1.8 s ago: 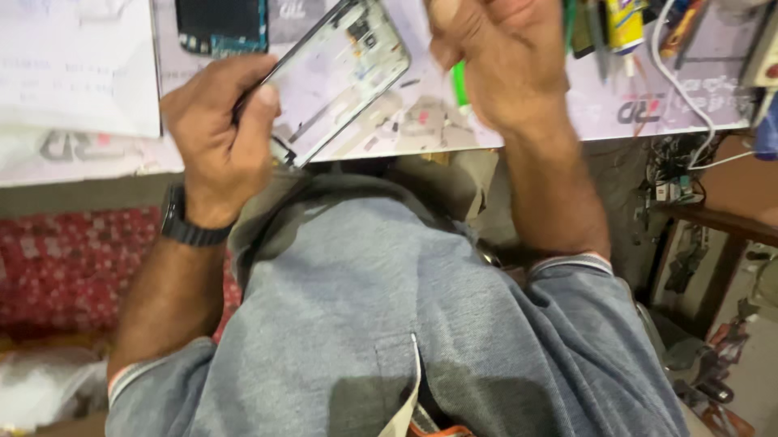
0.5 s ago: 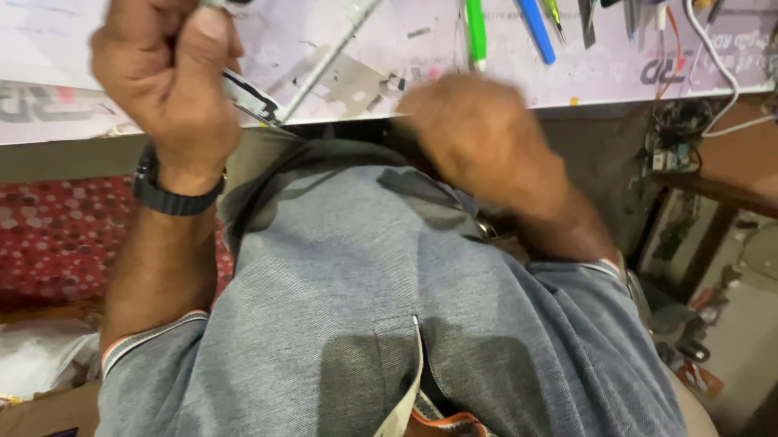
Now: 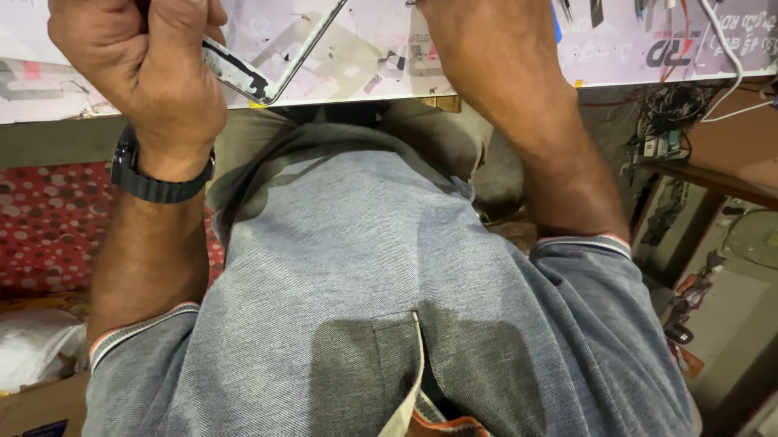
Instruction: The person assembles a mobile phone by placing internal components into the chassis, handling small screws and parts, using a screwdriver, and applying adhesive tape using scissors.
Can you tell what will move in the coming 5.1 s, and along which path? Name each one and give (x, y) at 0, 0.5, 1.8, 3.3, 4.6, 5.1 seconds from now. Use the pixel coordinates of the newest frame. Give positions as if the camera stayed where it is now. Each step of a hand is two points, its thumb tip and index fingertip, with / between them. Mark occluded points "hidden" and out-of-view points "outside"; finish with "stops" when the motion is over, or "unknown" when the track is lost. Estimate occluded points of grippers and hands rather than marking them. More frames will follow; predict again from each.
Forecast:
white phone chassis frame: (282, 18) (285, 10) (325, 39) (328, 54) (329, 38) (331, 31)
left hand: outside/(208, 18) outside (222, 9)/outside (232, 38)/(256, 23) (152, 54)/outside (159, 50)/outside

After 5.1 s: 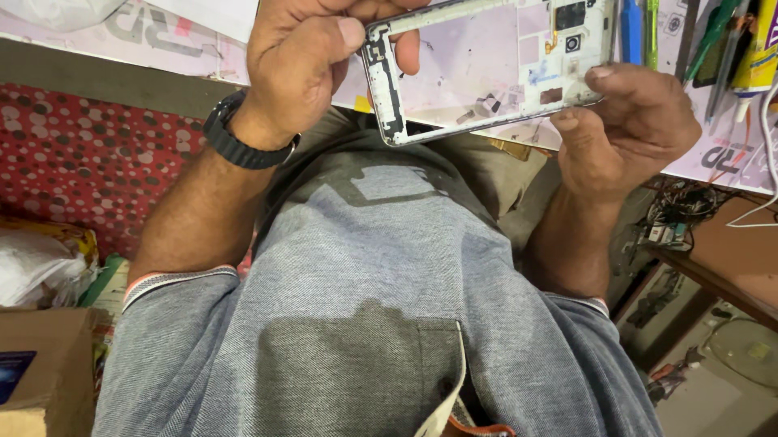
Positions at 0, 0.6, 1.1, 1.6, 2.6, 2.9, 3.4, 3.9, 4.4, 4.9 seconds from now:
white phone chassis frame: (489, 63) (486, 67) (492, 69) (494, 68) (493, 59) (507, 56) (504, 57) (488, 55) (435, 16) (483, 45)
left hand: (345, 34)/outside (344, 37)/outside (353, 45)/(420, 4) (364, 30)/(415, 2) (368, 62)/(400, 39) (387, 65)/(407, 53) (387, 59)/(410, 60) (393, 26)/(407, 15) outside (418, 4)/outside
right hand: (569, 110)/(602, 79) (569, 116)/(598, 79) (566, 122)/(596, 92) (544, 128)/(584, 114) (560, 117)/(600, 92) (572, 94)/(614, 76) (571, 97)/(625, 74) (547, 104)/(579, 85) (621, 54)/(632, 54) (596, 55)/(622, 45)

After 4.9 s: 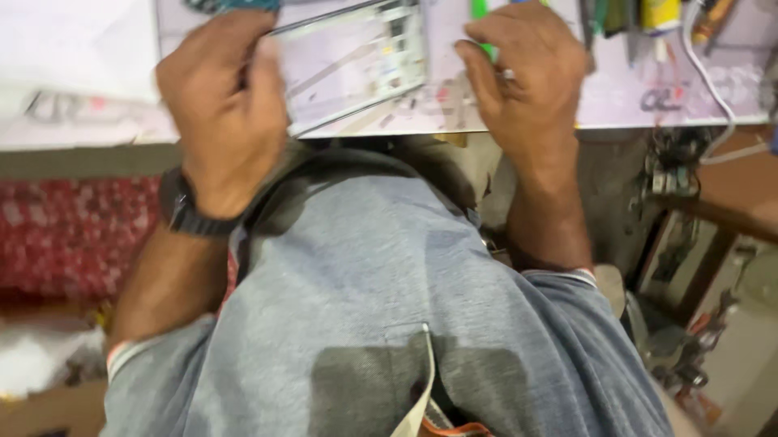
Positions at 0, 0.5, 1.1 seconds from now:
white phone chassis frame: (340, 67) (325, 67) (316, 56)
left hand: (261, 50)/(270, 33) (269, 49)/(271, 18) (270, 68)/(269, 46)
right hand: (465, 40)/(476, 26) (425, 52)/(428, 56) (383, 48)/(396, 46)

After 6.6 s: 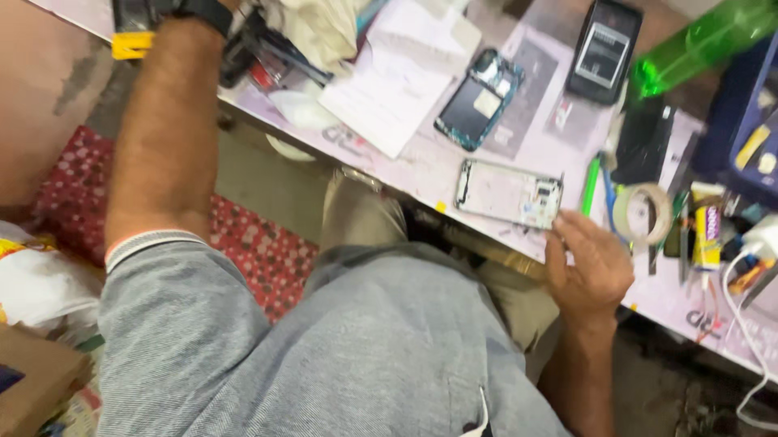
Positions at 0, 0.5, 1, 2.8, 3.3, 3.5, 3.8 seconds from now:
right hand: (552, 229)/(562, 221) (538, 223)/(546, 217) (540, 214)/(555, 187) unknown

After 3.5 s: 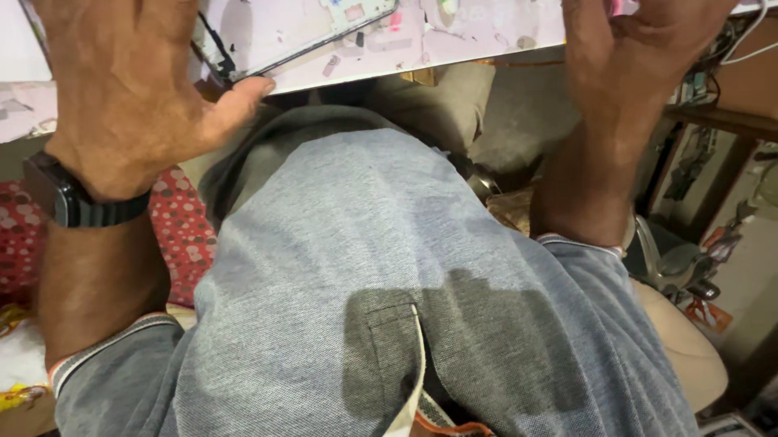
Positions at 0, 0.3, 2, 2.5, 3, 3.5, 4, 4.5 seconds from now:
pink-handled scissors: outside (603, 7) outside stops
left hand: (225, 94)/outside (225, 86)/outside (238, 81)/outside (218, 76)/(179, 20) (216, 46)/outside (438, 28)/outside outside outside

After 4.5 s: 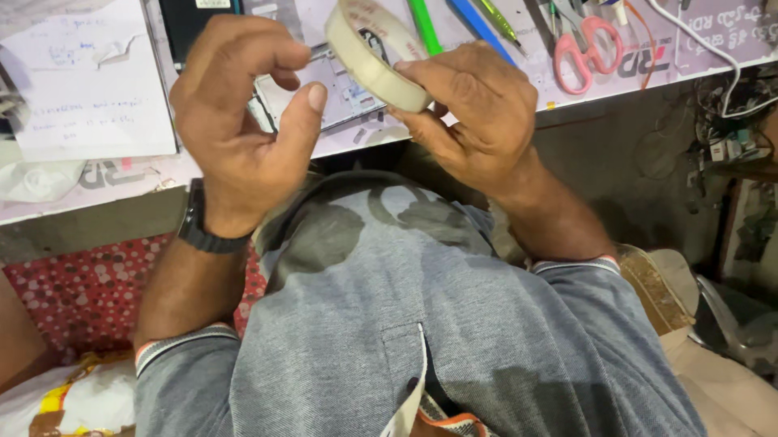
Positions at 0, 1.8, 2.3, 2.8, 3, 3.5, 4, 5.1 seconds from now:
roll of clear adhesive tape: (379, 53) (373, 23) outside outside outside outside outside (397, 72)
pink-handled scissors: (576, 29) (576, 29) (619, 42) (597, 72) (584, 89) (390, 130) (386, 93) (280, 129)
left hand: (322, 85)/(302, 46) (297, 32)/(309, 48) (273, 15)/(285, 24) outside outside outside outside/(338, 7) (183, 180)/(183, 174)

